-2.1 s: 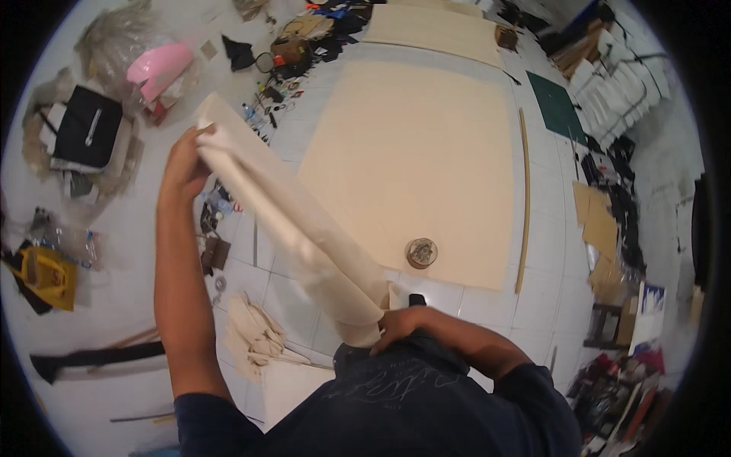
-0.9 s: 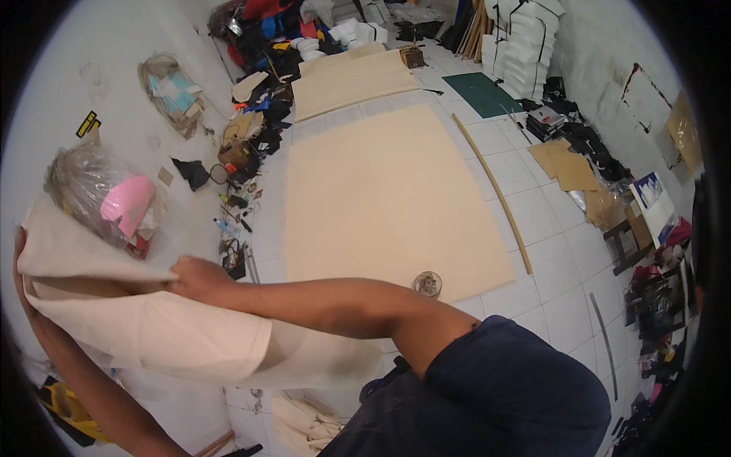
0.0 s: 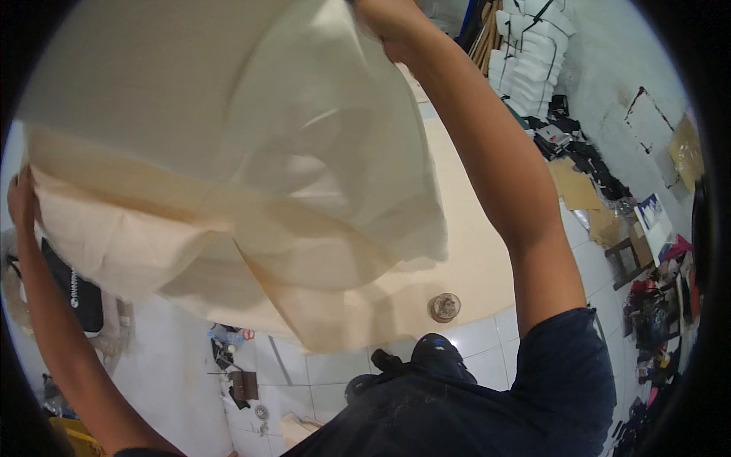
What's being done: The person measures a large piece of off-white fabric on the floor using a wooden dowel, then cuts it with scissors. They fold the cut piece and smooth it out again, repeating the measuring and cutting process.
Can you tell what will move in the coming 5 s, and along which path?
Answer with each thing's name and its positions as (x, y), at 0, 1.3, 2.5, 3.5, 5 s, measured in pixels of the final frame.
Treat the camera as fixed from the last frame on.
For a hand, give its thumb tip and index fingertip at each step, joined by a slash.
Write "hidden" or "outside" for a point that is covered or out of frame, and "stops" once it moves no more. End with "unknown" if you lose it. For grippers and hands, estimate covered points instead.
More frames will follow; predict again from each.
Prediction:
large off-white fabric sheet: (251, 183) (421, 180) (378, 127) (357, 75) (393, 209)
left hand: (26, 161)/(24, 167) (407, 204)/(405, 185) (341, 92)/(340, 78) (306, 22)/(298, 21) (425, 245)/(424, 228)
right hand: outside (423, 150)/(415, 150) (425, 123)/(415, 125) (419, 3)/(416, 10) (436, 225)/(442, 215)

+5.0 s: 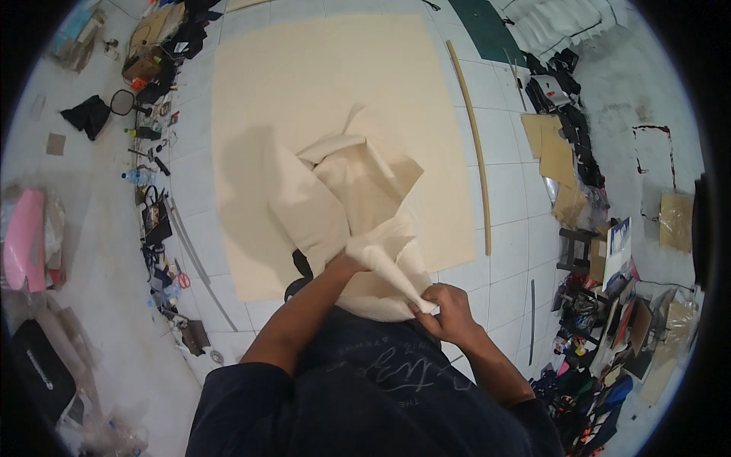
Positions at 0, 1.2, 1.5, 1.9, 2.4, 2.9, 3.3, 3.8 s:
large off-white fabric sheet: (354, 217) (423, 223) (397, 200) (363, 235) (364, 242) (347, 236) (324, 245) (348, 241)
left hand: (389, 260)/(392, 231) (338, 236)/(334, 216) (276, 205)/(277, 186) (298, 325)/(300, 312) (310, 299)/(302, 312) (270, 298)/(272, 297) (268, 313)/(252, 314) (307, 318)/(311, 319)
right hand: (417, 305)/(429, 291) (612, 268)/(619, 272) (572, 235)/(586, 235) (470, 313)/(483, 314) (469, 339)/(477, 328) (482, 321)/(484, 314) (489, 310)/(492, 307) (492, 317)/(495, 313)

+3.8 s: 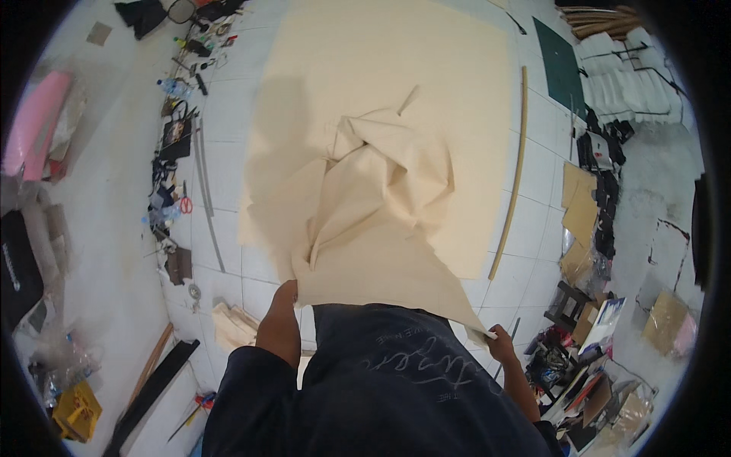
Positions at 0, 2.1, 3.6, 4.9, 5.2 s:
large off-white fabric sheet: (371, 217) hidden (404, 164) (391, 160) (380, 188)
round concrete-filled can weight: (405, 255) (405, 255) (405, 255) (401, 254) (396, 267)

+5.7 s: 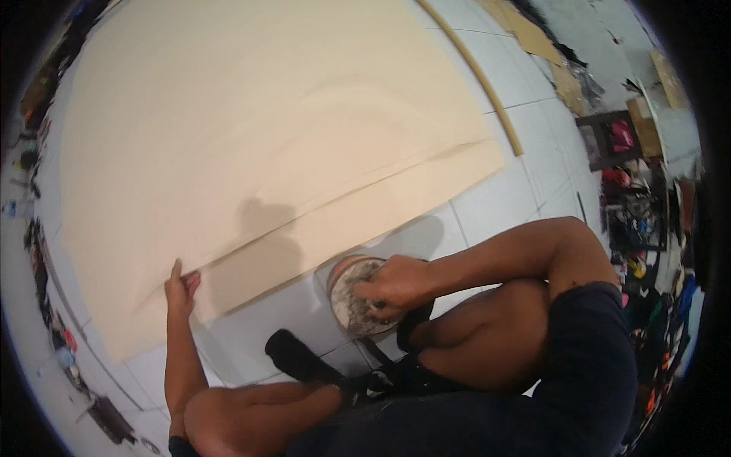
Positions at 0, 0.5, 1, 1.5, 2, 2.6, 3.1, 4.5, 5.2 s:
large off-white fabric sheet: (251, 120) (271, 85) (289, 59) (301, 69) (306, 69) (307, 72) (277, 132) (303, 94) (175, 160)
left hand: (173, 262)/(186, 270) (161, 271)/(175, 278) (159, 290)/(164, 292) (180, 310)/(183, 314) (179, 313)/(190, 319) (181, 320)/(194, 326) (159, 326)/(168, 327) (158, 328)/(167, 325) (122, 334)/(122, 334)
right hand: (372, 313)/(364, 291) (442, 133)/(446, 153) (466, 138)/(466, 147) (473, 154)/(473, 165) (479, 156)/(477, 167) (479, 164)/(476, 175) (481, 161)/(481, 174) (469, 153)/(485, 147) (402, 195)/(396, 167)

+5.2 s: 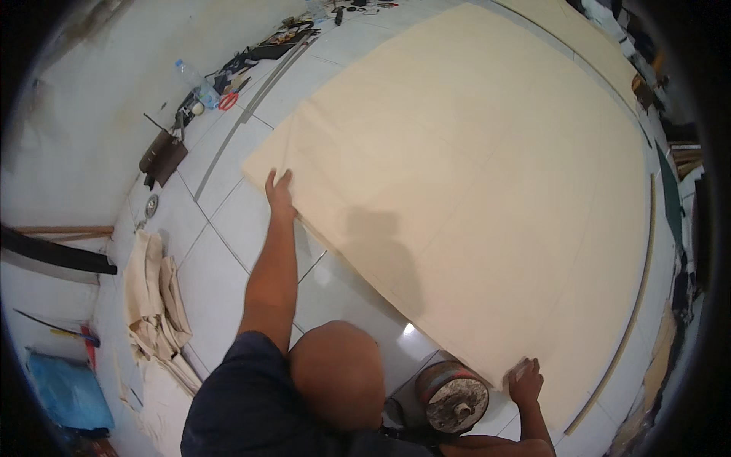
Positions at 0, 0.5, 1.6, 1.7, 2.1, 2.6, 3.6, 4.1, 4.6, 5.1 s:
large off-white fabric sheet: (474, 183) (439, 171) (448, 183) (449, 181) (445, 178) (447, 172) (504, 154) stops
left hand: (286, 171)/(281, 169) (274, 125)/(255, 101) (266, 183)/(256, 182) (265, 179)/(254, 179) (262, 178)/(254, 175) (258, 177)/(252, 174) (389, 252)/(399, 225) (386, 257)/(392, 226) (366, 237)/(355, 209) (365, 232)/(351, 205)
right hand: (512, 375)/(529, 359) (512, 381)/(532, 361) (512, 379)/(532, 362) (510, 379)/(532, 361) (508, 381)/(531, 361) (507, 381)/(531, 361) (505, 369)/(522, 359) (556, 391)/(567, 399) (492, 382)/(502, 364) (459, 415)/(472, 408)

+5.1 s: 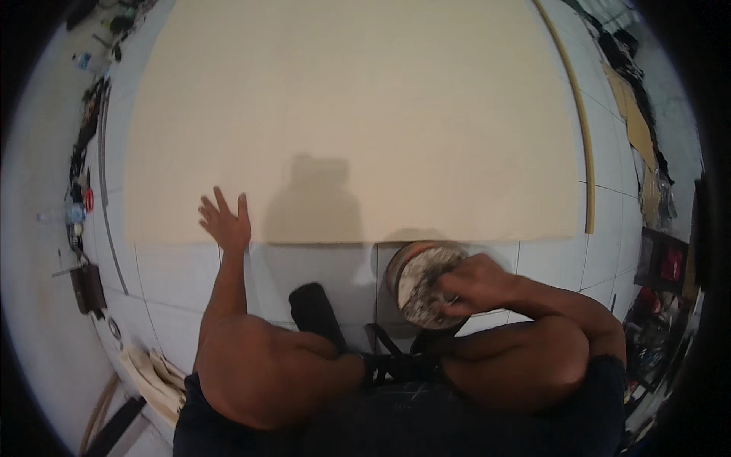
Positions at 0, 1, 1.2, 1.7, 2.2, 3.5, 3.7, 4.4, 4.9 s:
large off-white fabric sheet: (348, 97) (348, 97) (348, 97) (348, 97) (348, 97) (348, 97) (348, 97) (348, 97) outside
round concrete-filled can weight: (428, 286) (419, 185) stops
left hand: (244, 197)/(217, 187) (281, 222)/(282, 206) (407, 368)/(383, 347) (651, 149)/(607, 133) (635, 153)/(616, 148) unknown
right hand: (441, 304)/(450, 288) (480, 272)/(479, 232) (586, 376)/(586, 362) (635, 381)/(628, 385) (684, 273)/(681, 278) unknown

